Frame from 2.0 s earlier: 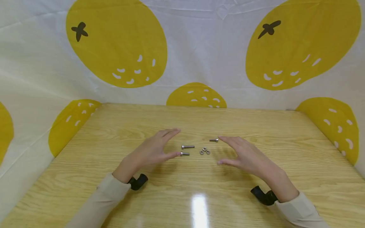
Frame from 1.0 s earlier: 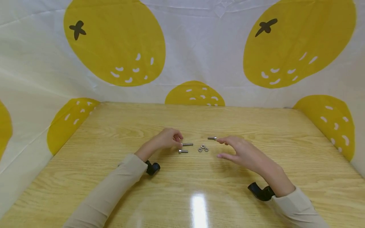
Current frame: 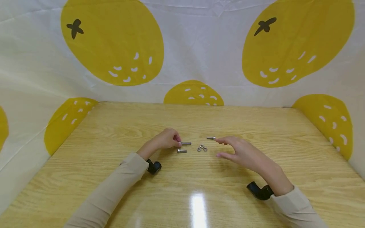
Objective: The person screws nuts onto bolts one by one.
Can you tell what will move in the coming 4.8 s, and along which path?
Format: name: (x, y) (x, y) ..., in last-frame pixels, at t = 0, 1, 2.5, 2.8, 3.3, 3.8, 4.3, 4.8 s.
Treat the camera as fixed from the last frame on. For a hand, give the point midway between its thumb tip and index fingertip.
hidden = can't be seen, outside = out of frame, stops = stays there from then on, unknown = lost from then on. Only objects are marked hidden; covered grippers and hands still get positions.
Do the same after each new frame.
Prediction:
long silver bolt: (185, 144) (183, 141) (184, 142) (184, 144) (183, 144) (184, 144) (189, 144) (198, 143)
silver hex nut: (202, 146) (202, 146) (201, 146) (201, 144) (209, 139) (221, 140) (222, 143) (209, 144)
left hand: (179, 146) (176, 143) (176, 146) (177, 146) (176, 146) (177, 147) (182, 147) (191, 146)
right hand: (217, 149) (210, 144) (200, 149) (201, 146) (208, 140) (220, 141) (220, 146) (206, 147)

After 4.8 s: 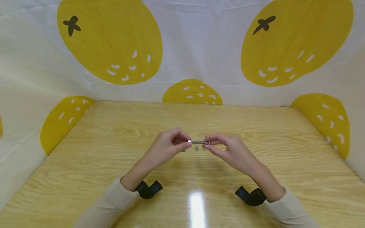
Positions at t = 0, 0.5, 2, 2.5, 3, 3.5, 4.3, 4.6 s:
right hand: (205, 147) (205, 147) (209, 146) (209, 146) (209, 142) (210, 138) (209, 145) (208, 144)

